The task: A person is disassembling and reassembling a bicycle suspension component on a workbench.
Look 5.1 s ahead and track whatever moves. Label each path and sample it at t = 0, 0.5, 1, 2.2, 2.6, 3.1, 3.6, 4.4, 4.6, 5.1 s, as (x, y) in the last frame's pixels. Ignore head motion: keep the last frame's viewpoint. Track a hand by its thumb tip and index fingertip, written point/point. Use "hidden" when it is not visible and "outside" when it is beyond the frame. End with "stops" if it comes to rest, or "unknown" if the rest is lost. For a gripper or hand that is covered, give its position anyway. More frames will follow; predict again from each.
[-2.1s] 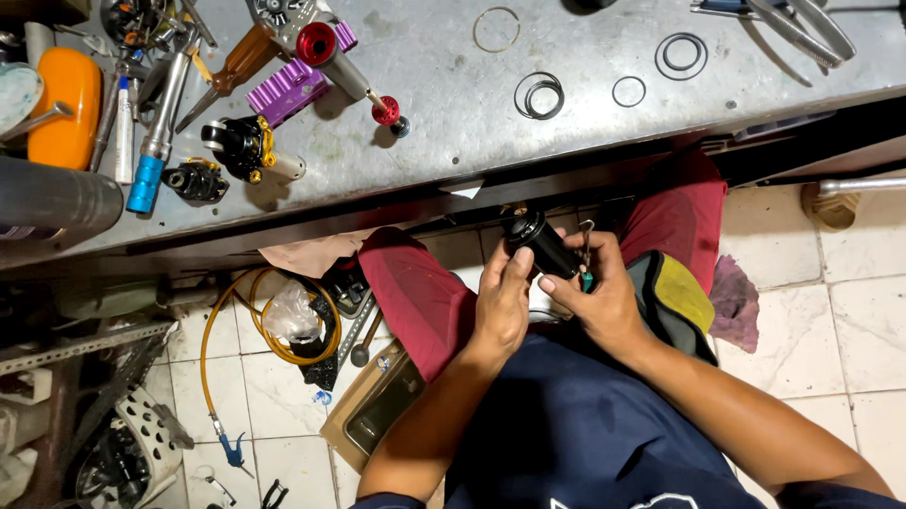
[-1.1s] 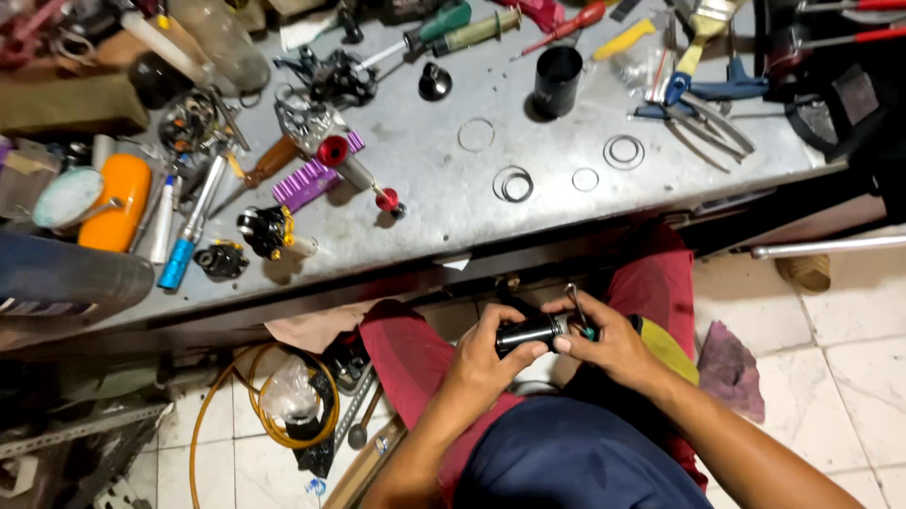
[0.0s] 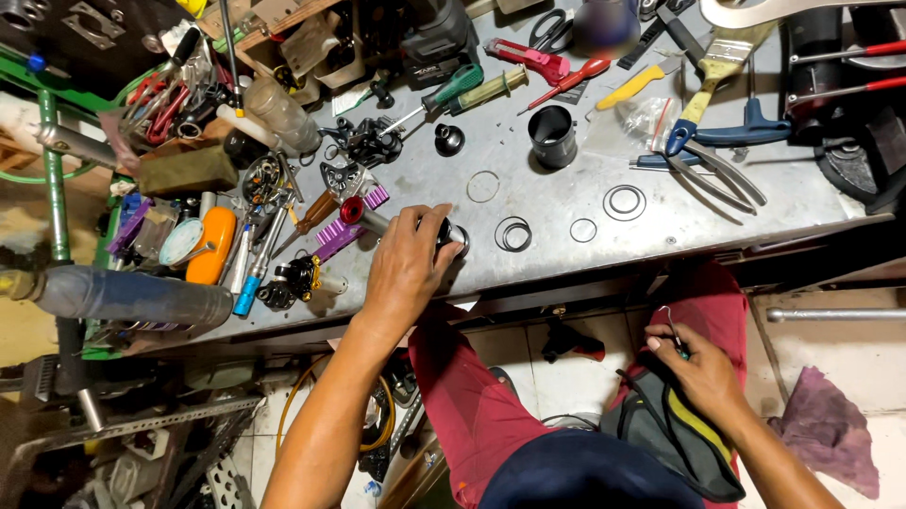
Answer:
black cylindrical shock sleeve: (450, 235) (456, 244) (460, 279) (382, 270) (358, 285) (362, 285) stops
green-handled hook pick: (677, 339) (674, 334) (658, 334) (645, 335) (645, 336) (657, 340) (639, 391) (643, 397) (648, 389) (660, 371)
black shock end cap with eyelet: (449, 139) (449, 139) (449, 139) (449, 139) (449, 139) (457, 147) (468, 157) (545, 393) (539, 391) (524, 385)
grey and yellow cloth: (674, 428) (674, 428) (674, 428) (674, 428) (674, 428) (674, 428) (646, 422) (561, 428) (512, 422) (594, 443)
left hand: (459, 244)/(447, 206) (455, 262)/(433, 237) (425, 297)/(443, 279) (397, 287)/(365, 265) (365, 308)/(336, 285) (454, 139)/(451, 125) (453, 168)/(454, 156) (534, 387)/(542, 386) (556, 403)/(554, 404) (522, 400)/(512, 393)
right hand: (653, 339)/(647, 333) (652, 337)/(644, 330) (637, 340)/(637, 337) (626, 341)/(631, 337) (628, 343)/(629, 338) (639, 345)/(638, 336) (649, 430)/(662, 397) (610, 392)/(616, 382) (558, 404)/(554, 386) (647, 391)/(642, 381)

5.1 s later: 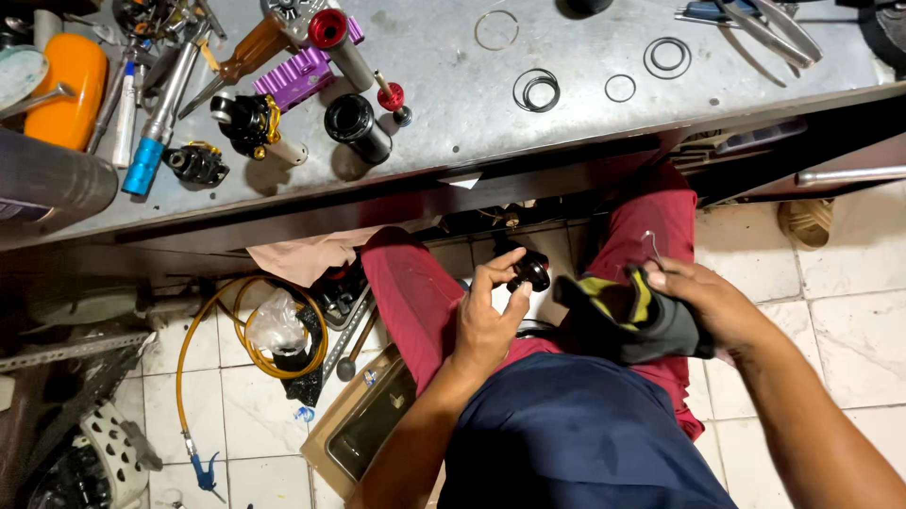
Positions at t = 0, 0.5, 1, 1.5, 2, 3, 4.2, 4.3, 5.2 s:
green-handled hook pick: (655, 254) (600, 275) (606, 264) (621, 236) (576, 265) (586, 278) (554, 293) stops
black shock end cap with eyelet: (529, 270) (563, 278) (551, 271) (545, 273) (545, 296) (523, 287) (527, 298) stops
grey and yellow cloth: (628, 314) (578, 302) (560, 288) (577, 297) (564, 277) (653, 278) (633, 280) stops
left hand: (526, 287)/(513, 280) (568, 293)/(560, 274) (564, 281)/(550, 251) (571, 296)/(543, 252) (569, 313)/(555, 277) (511, 270)/(525, 270) (520, 278)/(532, 276) (521, 278)/(533, 276) (524, 281)/(536, 283)
right hand: (644, 274)/(632, 268) (575, 283)/(570, 271) (571, 273)/(576, 254) (593, 243)/(589, 253) (552, 282)/(553, 263) (599, 282)/(582, 268) (564, 300)/(548, 283) stops

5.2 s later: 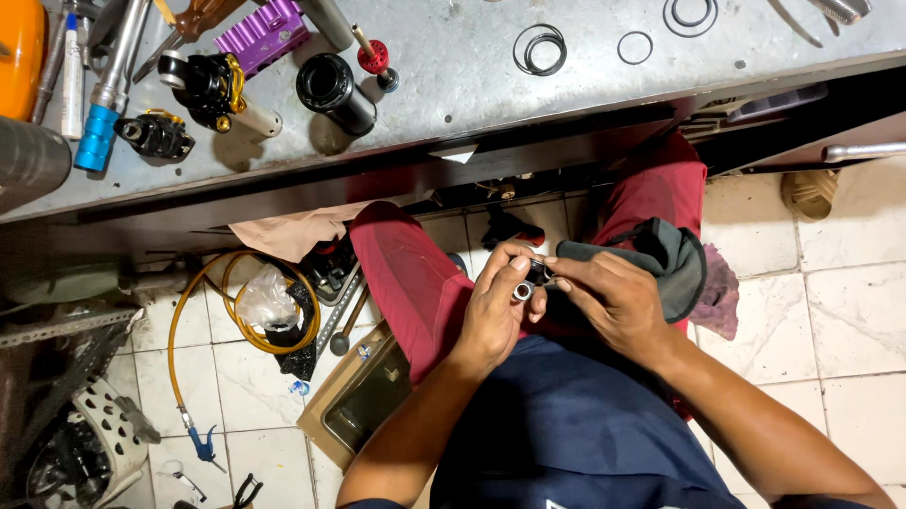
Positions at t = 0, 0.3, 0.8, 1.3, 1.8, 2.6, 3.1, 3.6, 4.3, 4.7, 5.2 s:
green-handled hook pick: (555, 277) (554, 269) (573, 277) (561, 256) (565, 99) (586, 88) (670, 55) (665, 43) (671, 51) (620, 212) (595, 209)
black shock end cap with eyelet: (531, 280) (532, 278) (533, 290) (524, 271) (509, 289) (506, 272) (515, 271) (519, 273) (540, 275) (581, 210) (536, 242)
thin black O-ring: hidden hidden hidden hidden (562, 69) (524, 68) stops
black rubber O-ring: (689, 14) (689, 14) (689, 14) (689, 14) (689, 14) (689, 14) (689, 14) (677, 21) (631, 139) (606, 206) (561, 230)
left hand: (523, 262)/(535, 263) (524, 260)/(535, 261) (535, 267)/(539, 274) (525, 264)/(540, 226) (517, 269)/(533, 253) (519, 260)/(521, 246) (534, 268)/(527, 246) (536, 265)/(531, 253) (547, 256)/(550, 260) (579, 218)/(590, 177) (558, 235)/(554, 237)
right hand: (559, 281)/(546, 261) (559, 273)/(546, 255) (547, 288)/(549, 284) (567, 266)/(571, 271) (572, 107)/(567, 97) (593, 90)/(589, 61) (687, 41)/(714, 40) (687, 52)/(706, 38) (716, 51)/(728, 24) (600, 226)/(601, 228) (575, 231)/(573, 228)

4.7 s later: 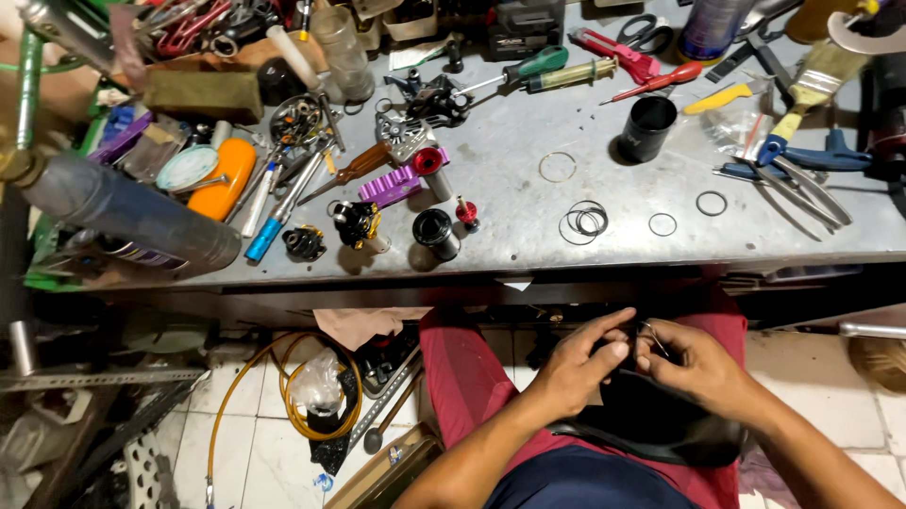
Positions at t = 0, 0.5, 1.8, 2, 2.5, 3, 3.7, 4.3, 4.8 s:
green-handled hook pick: (660, 346) (637, 341) (656, 344) (655, 350) (637, 375) (633, 381) (629, 387) stops
black shock end cap with eyelet: (623, 339) (582, 361) (571, 364) (568, 361) (582, 368) (581, 372) stops
black rubber O-ring: (647, 339) (605, 355) (618, 347) (611, 347) (594, 366) (586, 367) stops
left hand: (620, 346)/(631, 313) (602, 358)/(598, 360) (577, 370)/(574, 335) (575, 368)/(577, 342) (573, 365)/(579, 342) (573, 367)/(581, 346) (581, 376)/(578, 347) (576, 373)/(576, 346) (565, 372)/(582, 353)
right hand: (641, 356)/(642, 359) (618, 358)/(617, 355) (620, 350)/(622, 352) (625, 353)/(629, 350) (602, 373)/(606, 368) (600, 375)/(604, 372) (595, 379)/(599, 377) (592, 384)/(597, 383) (594, 392)/(601, 358)

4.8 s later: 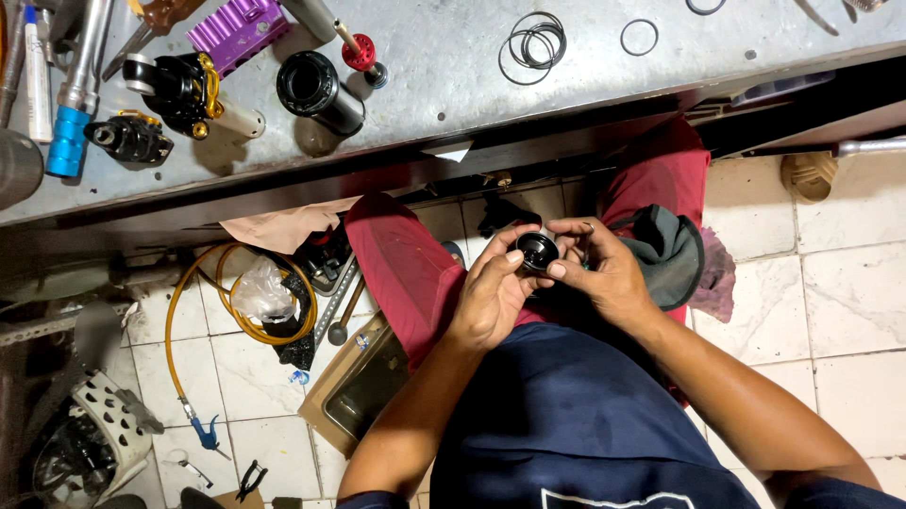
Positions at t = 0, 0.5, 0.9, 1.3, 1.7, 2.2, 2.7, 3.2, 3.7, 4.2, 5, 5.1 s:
green-handled hook pick: (583, 254) (599, 230) (598, 231) (599, 226) (603, 240) (601, 255) hidden hidden hidden (595, 289) (690, 217) (678, 215)
black shock end cap with eyelet: (535, 253) (547, 273) (552, 277) (547, 269) (555, 259) (554, 264) (551, 267) (546, 272) (550, 262) (553, 269) outside outside
black rubber O-ring: (537, 247) (548, 263) (557, 275) (558, 260) (560, 255) hidden hidden hidden hidden hidden hidden hidden
left hand: (517, 253)/(535, 227) (529, 280)/(550, 241) (552, 294)/(563, 249) (555, 282)/(555, 235) (552, 278)/(553, 237) (542, 274)/(546, 250) (533, 269)/(532, 256) (527, 258)/(530, 263) (529, 257)/(529, 259) (559, 286)/(545, 265) outside outside
right hand: (551, 267)/(556, 228) (568, 260)/(564, 250) (566, 259)/(567, 252) (564, 258)/(561, 236) (563, 271)/(564, 228) (561, 277)/(562, 235) (551, 287)/(559, 236) (546, 292)/(550, 244) (548, 280)/(549, 236) (568, 250)/(546, 254) (662, 217)/(645, 215) (648, 221)/(634, 221)

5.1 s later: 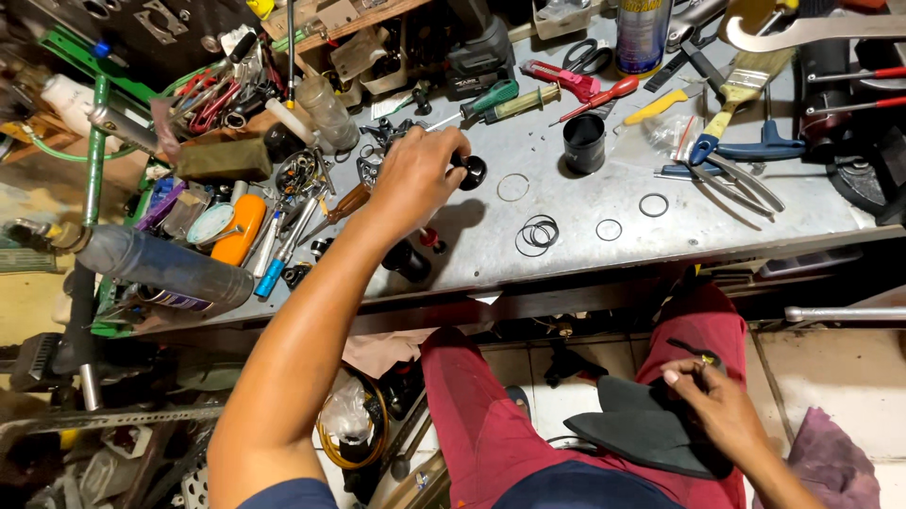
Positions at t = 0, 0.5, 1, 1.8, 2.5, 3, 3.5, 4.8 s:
green-handled hook pick: (702, 373) (703, 371) (695, 371) (689, 364) (694, 389) (662, 379) (633, 387) (653, 272)
black shock end cap with eyelet: (469, 171) (472, 149) stops
grey and yellow cloth: (646, 424) (646, 424) (646, 424) (665, 434) (647, 445) stops
left hand: (466, 172)/(463, 149) (464, 140)/(466, 135) (468, 144)/(468, 131) (644, 443)/(649, 403) (640, 449)/(653, 424) (622, 415)/(631, 403) (617, 405)/(624, 391) (509, 375)/(518, 361)
right hand: (672, 375)/(663, 375) (672, 373)/(662, 373) (668, 369)/(661, 369) (676, 364)/(657, 360) (676, 401)/(681, 388) (660, 393)/(658, 383) (663, 363)/(660, 363) (653, 301)/(658, 290)

